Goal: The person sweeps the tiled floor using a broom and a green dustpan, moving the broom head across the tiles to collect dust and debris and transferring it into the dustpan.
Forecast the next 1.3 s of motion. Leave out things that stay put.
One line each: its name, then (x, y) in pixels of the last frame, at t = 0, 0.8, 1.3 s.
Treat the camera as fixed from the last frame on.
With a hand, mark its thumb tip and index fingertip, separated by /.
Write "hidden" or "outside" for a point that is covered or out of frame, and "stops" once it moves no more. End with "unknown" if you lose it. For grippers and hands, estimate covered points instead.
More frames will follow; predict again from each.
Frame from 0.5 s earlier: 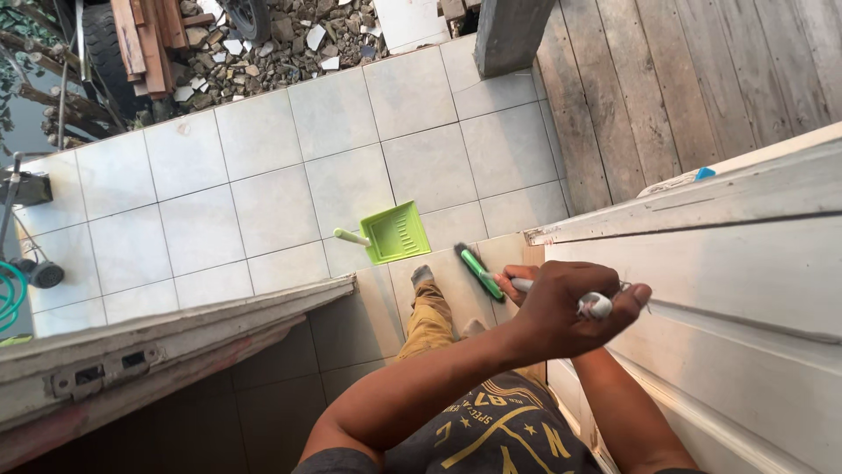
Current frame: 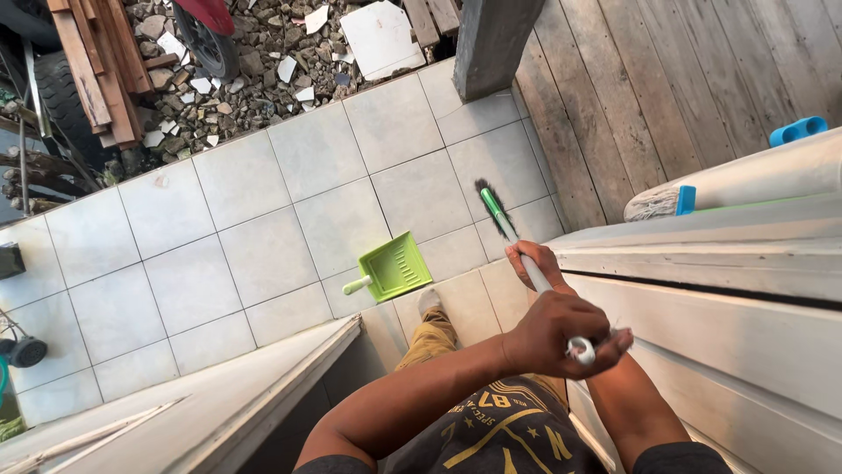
broom with green head and pale handle: (530, 269) (412, 183) (346, 131)
left hand: (622, 333)/(581, 345) (416, 174)/(401, 178) (293, 79)/(290, 111)
right hand: (507, 251)/(512, 250) (424, 194)/(427, 196) (360, 151)/(366, 140)

